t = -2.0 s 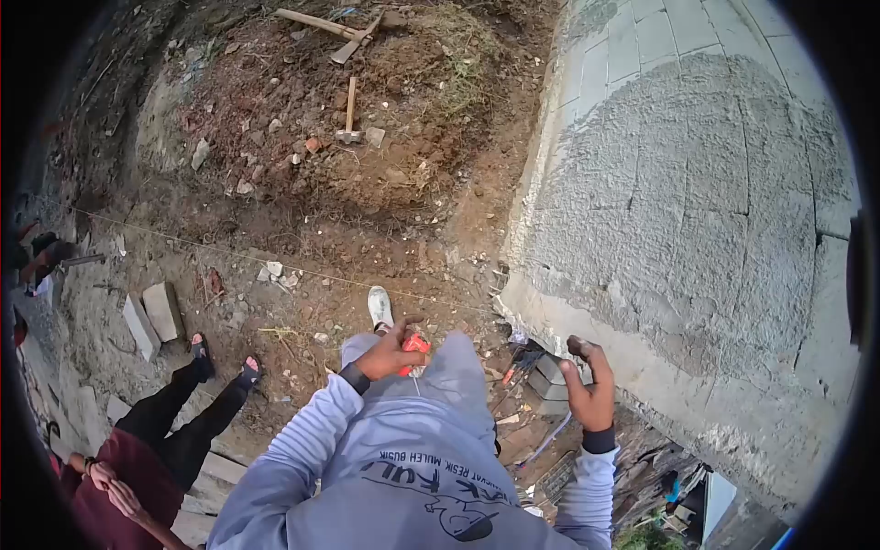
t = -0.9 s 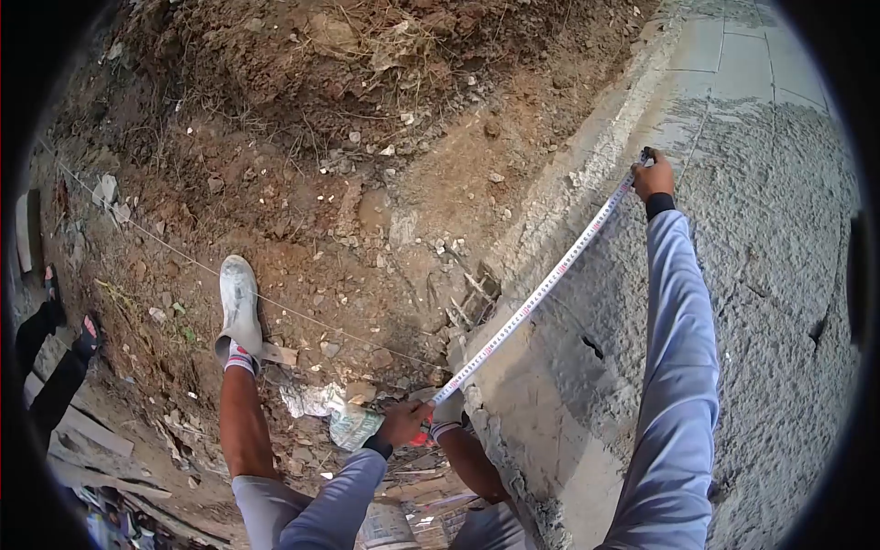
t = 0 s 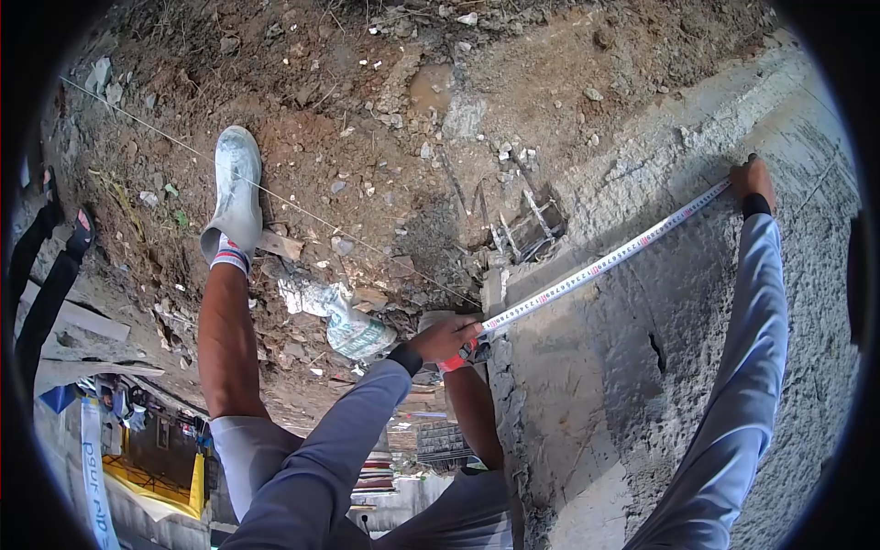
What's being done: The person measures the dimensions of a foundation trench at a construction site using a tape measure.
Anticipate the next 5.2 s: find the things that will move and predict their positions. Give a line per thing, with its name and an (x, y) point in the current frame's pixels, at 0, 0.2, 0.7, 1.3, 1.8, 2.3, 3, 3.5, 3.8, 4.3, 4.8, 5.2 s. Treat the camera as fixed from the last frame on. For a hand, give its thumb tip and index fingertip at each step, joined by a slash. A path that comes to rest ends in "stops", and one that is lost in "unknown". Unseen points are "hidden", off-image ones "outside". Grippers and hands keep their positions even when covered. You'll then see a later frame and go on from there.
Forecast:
orange tape measure: (458, 356) (458, 355) (453, 353) (460, 347) (476, 345) (470, 341) (453, 351) (458, 346) (471, 333) (479, 329) (474, 335) (410, 366)
small dark marking tool: (752, 158) (760, 156) (777, 148) hidden hidden hidden hidden hidden hidden hidden hidden (777, 162)
left hand: (479, 328)/(477, 331) (480, 329)/(481, 332) (479, 332)/(482, 334) (482, 332)/(484, 334) (481, 333)/(483, 334) (485, 330)/(486, 332) (477, 326)/(480, 328) (482, 328)/(481, 330) (481, 327)/(482, 328) (483, 327)/(484, 329) (482, 325)/(484, 326) (436, 340)/(437, 337)
right hand: (742, 169)/(748, 165) (752, 166)/(760, 153) (767, 156)/(773, 153) (764, 154)/(770, 156) (764, 140)/(763, 145) (766, 144)/(769, 146) (772, 150)/(773, 154) (760, 141)/(766, 141) (764, 145)/(770, 147) (766, 143)/(769, 144) (777, 151)/(782, 154) (776, 171)/(773, 171)

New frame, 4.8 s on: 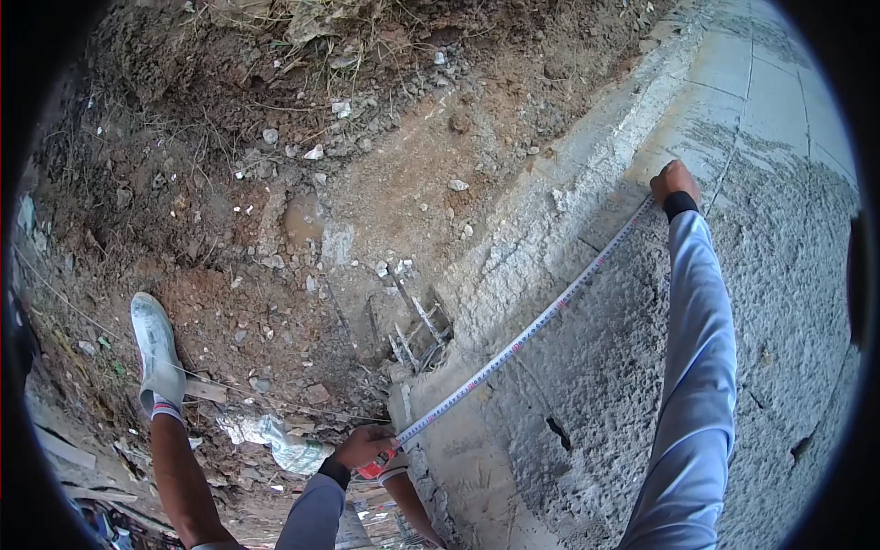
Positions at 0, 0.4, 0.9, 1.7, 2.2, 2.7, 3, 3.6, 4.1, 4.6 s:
orange tape measure: (377, 463) (337, 492) (282, 542) outside outside outside hidden hidden hidden hidden
left hand: (394, 441)/(397, 441) (351, 468)/(353, 464) (273, 514)/(277, 514) outside/(287, 533) outside outside unknown
right hand: (661, 178)/(668, 177) (661, 205)/(658, 204) (619, 222)/(644, 206) (650, 245)/(649, 245) (627, 234)/(641, 212) (73, 258)/(114, 179) (35, 306)/(65, 253) unknown

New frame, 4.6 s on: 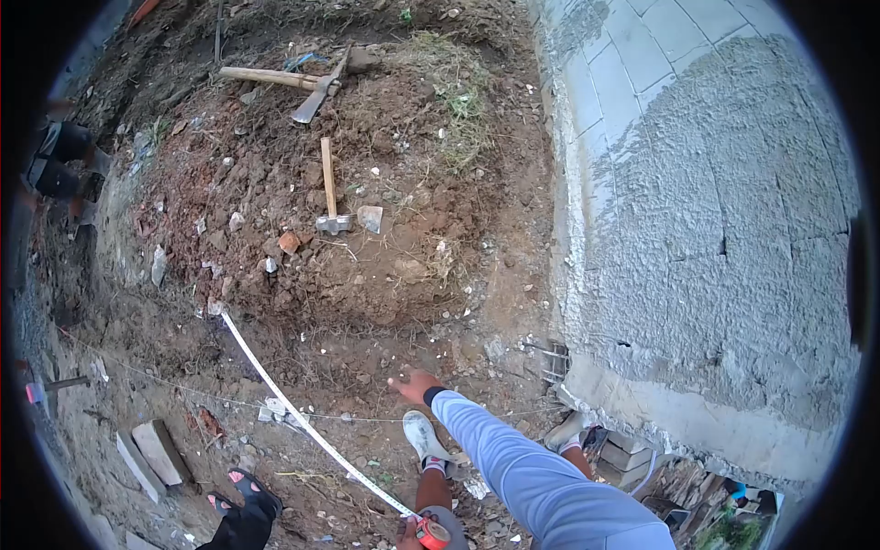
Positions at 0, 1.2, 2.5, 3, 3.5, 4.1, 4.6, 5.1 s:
orange tape measure: (432, 533) (438, 532) (425, 496) (498, 396) (562, 369) (543, 361) (523, 355) (523, 368)
small dark marking tool: hidden hidden hidden (526, 270) (555, 253) (588, 223) (585, 230) (584, 232)
left hand: (412, 521)/(423, 526) (417, 518)/(425, 520) (398, 480)/(407, 478) (467, 387)/(478, 382) (535, 361)/(539, 363) (527, 385)/(521, 391) (499, 388)/(492, 392) (506, 386)/(500, 390)
right hand: (388, 393)/(409, 382) (379, 378)/(397, 365) (412, 391)/(432, 377) (521, 271)/(528, 273) (551, 247)/(550, 259) (580, 217)/(578, 225) (583, 225)/(584, 232) (583, 228)/(582, 237)

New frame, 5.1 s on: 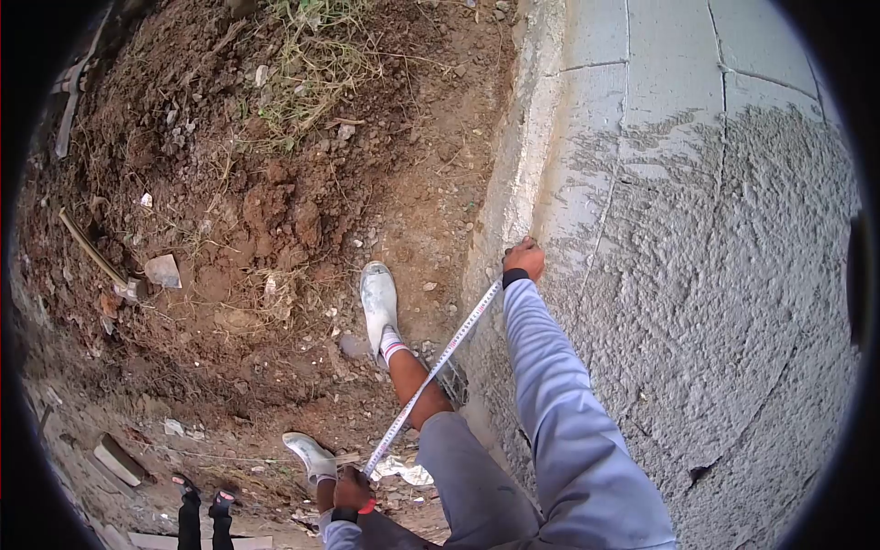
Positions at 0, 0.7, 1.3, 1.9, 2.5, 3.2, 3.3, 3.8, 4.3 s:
orange tape measure: (364, 502) (347, 506) (343, 506) (349, 541) outside outside outside (448, 511) (438, 470)
small dark marking tool: (528, 245) (534, 248) (534, 246) (478, 378) (389, 535) hidden hidden hidden (467, 396)
left hand: (362, 476)/(356, 476) (351, 481)/(348, 482) (347, 478)/(342, 478) (341, 519)/(335, 518) outside/(326, 546) outside outside/(459, 542) (489, 417)/(489, 413) (481, 395)/(480, 389)
right hand: (528, 239)/(523, 251) (532, 242)/(525, 251) (531, 240)/(525, 247) (325, 247)/(349, 226) (367, 545)/(380, 522) outside outside (444, 487)/(439, 488) (451, 460)/(448, 457)

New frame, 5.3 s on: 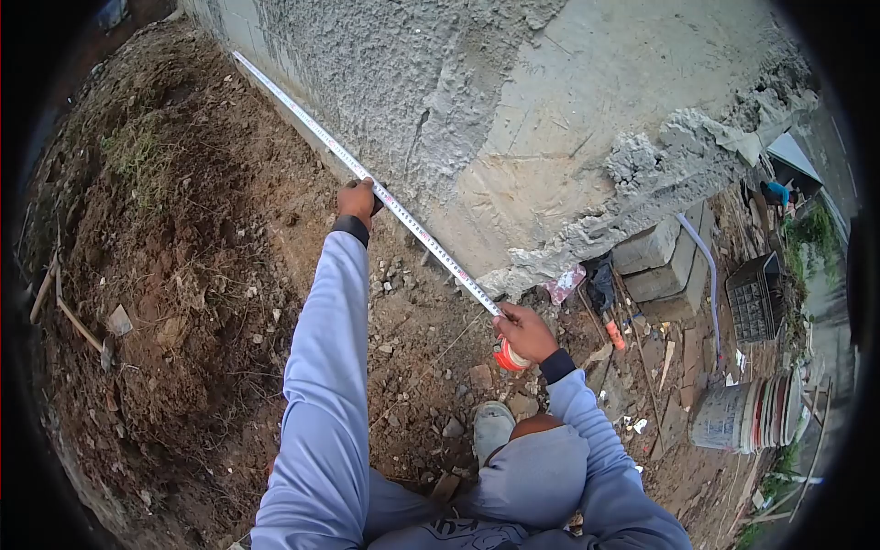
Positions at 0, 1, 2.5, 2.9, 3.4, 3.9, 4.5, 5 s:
small dark marking tool: (375, 205) (369, 197) (360, 188) (367, 192) (375, 201) stops
left hand: (368, 178)/(371, 181) (362, 169)/(365, 171) (355, 167)/(353, 165) (365, 176)/(361, 173) (372, 180)/(372, 178) (376, 183)/(376, 182) (372, 181)/(373, 179) (362, 184)/(365, 181)

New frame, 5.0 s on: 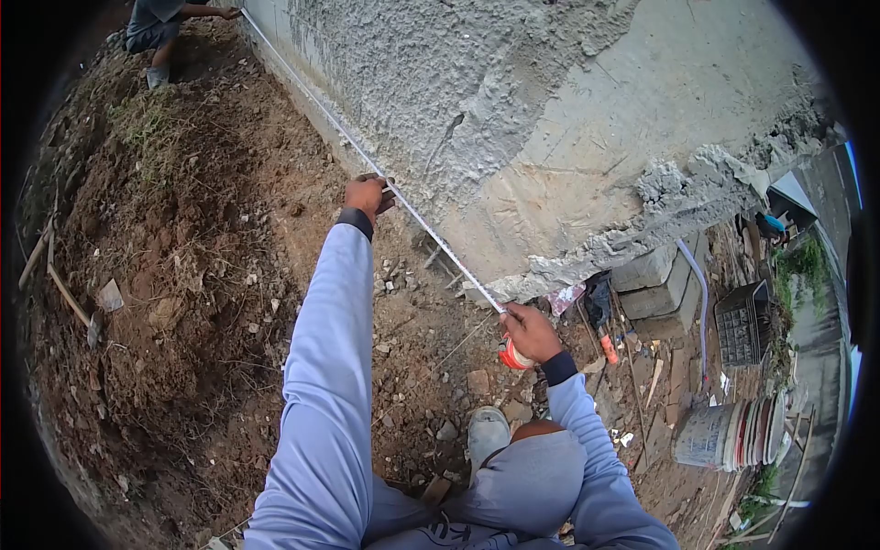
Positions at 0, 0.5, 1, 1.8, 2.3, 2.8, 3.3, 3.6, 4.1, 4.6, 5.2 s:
small dark marking tool: (386, 198) (383, 197) (364, 173) (357, 175) (358, 174) (358, 175) (358, 173) (359, 174) (357, 176) (360, 174) hidden
left hand: (381, 180)/(383, 177) (377, 179)/(378, 177) (374, 178)/(370, 177) (366, 177)/(360, 177) (369, 175)/(362, 179) (368, 176)/(361, 180) (370, 175)/(363, 179) (369, 175)/(363, 179) (367, 179)/(362, 181) (369, 176)/(363, 179) (353, 165)/(362, 180)

